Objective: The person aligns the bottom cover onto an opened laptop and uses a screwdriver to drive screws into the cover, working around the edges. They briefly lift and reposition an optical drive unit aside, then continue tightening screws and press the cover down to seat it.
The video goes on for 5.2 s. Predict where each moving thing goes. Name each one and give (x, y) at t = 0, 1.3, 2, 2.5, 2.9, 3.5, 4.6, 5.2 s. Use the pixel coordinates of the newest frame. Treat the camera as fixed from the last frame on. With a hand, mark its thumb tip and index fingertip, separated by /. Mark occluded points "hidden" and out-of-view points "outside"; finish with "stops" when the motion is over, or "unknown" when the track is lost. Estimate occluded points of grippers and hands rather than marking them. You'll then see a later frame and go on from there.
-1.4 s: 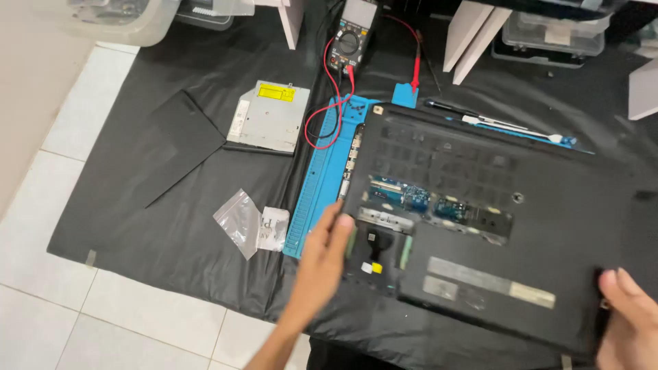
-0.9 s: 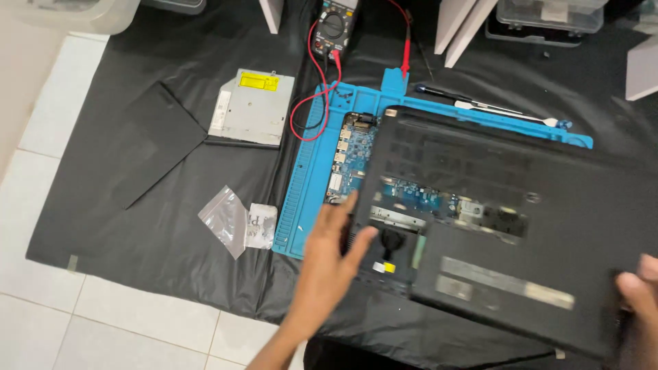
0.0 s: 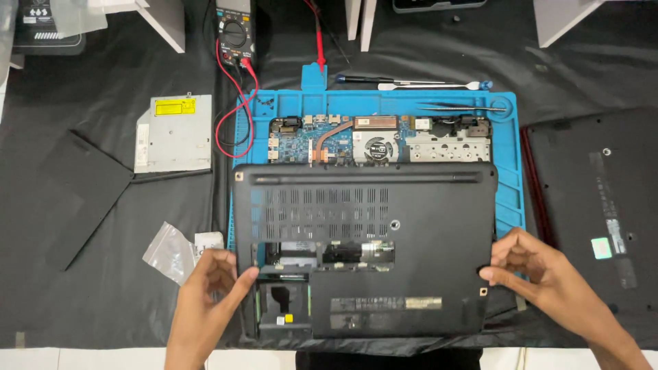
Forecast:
black laptop bottom cover: (365, 250) (383, 217) (403, 220) (387, 212) (401, 215) (393, 210) (378, 213) (380, 206)
opened black laptop: (378, 190) (378, 190) (378, 190) (378, 190) (378, 190) (378, 190) (378, 211) (380, 204)
left hand: (253, 272)/(238, 268) (264, 227)/(244, 223) (265, 227)/(252, 223) (264, 228)/(253, 218) (264, 231)/(255, 222) (269, 230)/(254, 214) (265, 172)/(261, 171) (258, 174)/(261, 158)
right hand: (488, 277)/(499, 266) (501, 214)/(500, 210) (534, 211)/(531, 211) (504, 217)/(506, 210) (532, 213)/(531, 207) (516, 215)/(521, 200) (488, 219)/(493, 193) (496, 201)/(497, 185)

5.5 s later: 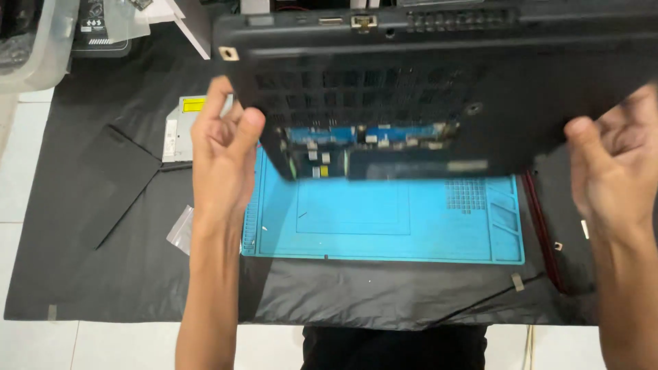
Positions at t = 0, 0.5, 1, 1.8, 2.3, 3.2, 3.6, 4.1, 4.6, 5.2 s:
black laptop bottom cover: (427, 108) (424, 128) (418, 141) (432, 177) (438, 171) (407, 155) (399, 137) (397, 137) (406, 131) (389, 217)
opened black laptop: (427, 98) (426, 116) (421, 130) (443, 143) (457, 138) (442, 132) (423, 120) (403, 123) (408, 127) (390, 214)
left hand: (263, 113)/(257, 84) (280, 131)/(271, 107) (314, 138)/(255, 60) (365, 186)/(329, 147) (425, 182)/(408, 147) (506, 159)/(488, 127) (515, 130)/(498, 94) (291, 124)/(214, 96) (273, 143)/(267, 135) (283, 191)/(296, 211)
right hand: (568, 121)/(600, 108) (531, 139)/(564, 106) (523, 147)/(553, 125) (447, 179)/(469, 148) (471, 184)/(503, 135) (582, 164)/(597, 134) (501, 168)/(510, 121) (488, 154)/(505, 145) (512, 199)/(521, 170) (507, 256)/(506, 235)

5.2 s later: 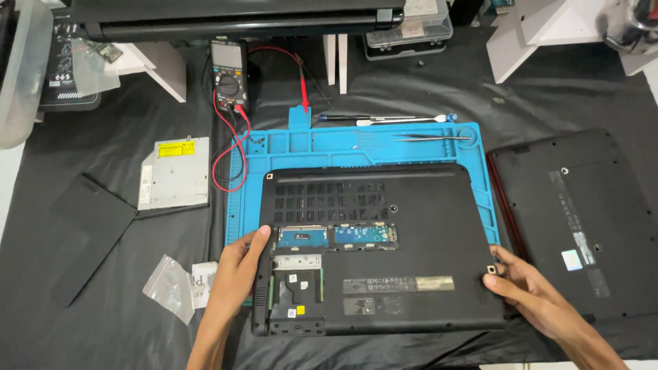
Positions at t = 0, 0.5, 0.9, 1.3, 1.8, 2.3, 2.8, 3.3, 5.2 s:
black laptop bottom cover: (375, 247) (382, 222) (389, 208) (389, 196) (375, 195) (386, 196) (375, 200) (371, 204) (370, 240)
opened black laptop: (375, 247) (382, 230) (388, 218) (387, 209) (374, 203) (387, 206) (377, 207) (373, 211) (370, 240)
left hand: (263, 230)/(279, 248) (384, 296)/(343, 241) (439, 259)/(431, 224) (451, 241)/(433, 206) (431, 227)/(435, 197) (333, 235)/(309, 218) (316, 241)/(293, 226) (260, 254)/(229, 227) (305, 307)/(319, 298)
right hand: (495, 279)/(493, 254) (531, 238)/(509, 217) (592, 216)/(546, 201) (540, 229)/(567, 218) (527, 229)/(547, 212) (497, 225)/(505, 205) (409, 248)/(413, 210) (329, 268)/(316, 228) unknown

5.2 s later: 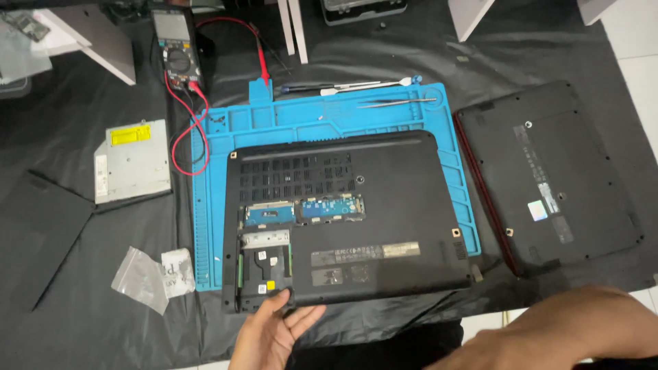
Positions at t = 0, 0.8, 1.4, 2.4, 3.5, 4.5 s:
black screwdriver with blue cap: (322, 87) (321, 87) (320, 94) (416, 47) (434, 49) (442, 71)
metal spudger: (366, 87) (366, 87) (351, 87) (373, 44) (362, 72) (362, 72)
small blue cap-like piece: (416, 79) (416, 79) hidden hidden (405, 56) (421, 80)
left hand: (283, 294)/(298, 283) (269, 315)/(292, 304) (291, 142)/(309, 135) (349, 53)/(348, 56) (289, 98)/(289, 85) (378, 101)/(372, 73)

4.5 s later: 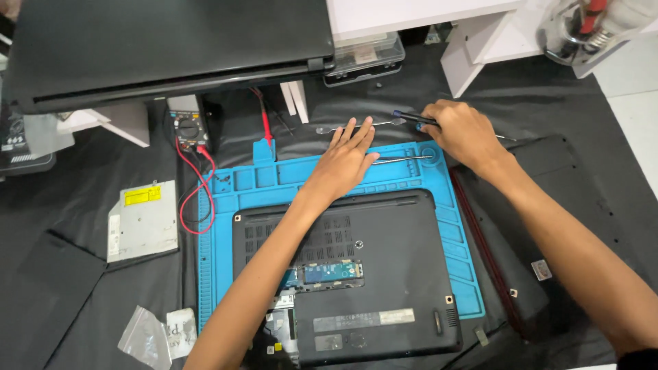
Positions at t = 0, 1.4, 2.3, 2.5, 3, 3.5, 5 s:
black screwdriver with blue cap: (437, 123) (244, 161) (251, 154) (251, 156) (216, 178) (205, 194) (183, 201)
small black screw: hidden hidden (210, 196) (210, 196) (199, 235) (196, 232) (185, 233)
left hand: (375, 155)/(369, 128) (203, 187)/(200, 179) (203, 202)/(196, 196) (204, 203)/(197, 197) (207, 206)/(210, 195) (235, 244)/(228, 218) (230, 239)/(230, 220)
right hand: (422, 129)/(426, 118) (243, 166)/(246, 148) (255, 150)/(264, 137) (256, 152)/(264, 135) (228, 173)/(226, 129) (218, 193)/(210, 165) (187, 210)/(180, 177)

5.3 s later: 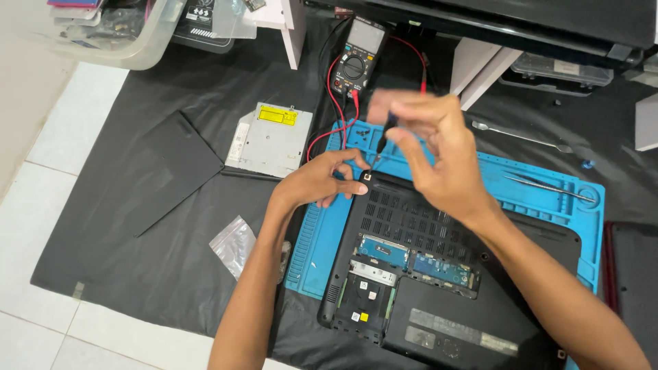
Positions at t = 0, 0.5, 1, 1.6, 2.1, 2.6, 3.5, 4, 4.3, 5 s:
black screwdriver with blue cap: (383, 141) (387, 140) (387, 140) (387, 140) (383, 144) (382, 145) (391, 140) (394, 137) (396, 136) (444, 101)
left hand: (365, 192)/(365, 174) (366, 192)/(366, 174) (366, 191)/(366, 174) (366, 192)/(366, 174) (365, 192)/(365, 174) (366, 192)/(366, 174) (363, 188)/(366, 172) (357, 133)/(364, 125) (354, 130)/(359, 121) (356, 132)/(354, 121)
right hand: (387, 141)/(408, 111) (388, 141)/(414, 114) (386, 145)/(408, 119) (392, 143)/(410, 110) (387, 147)/(406, 119) (388, 145)/(405, 121) (395, 137)/(411, 108) (398, 134)/(416, 104) (403, 129)/(423, 96) (456, 98)/(513, 82)

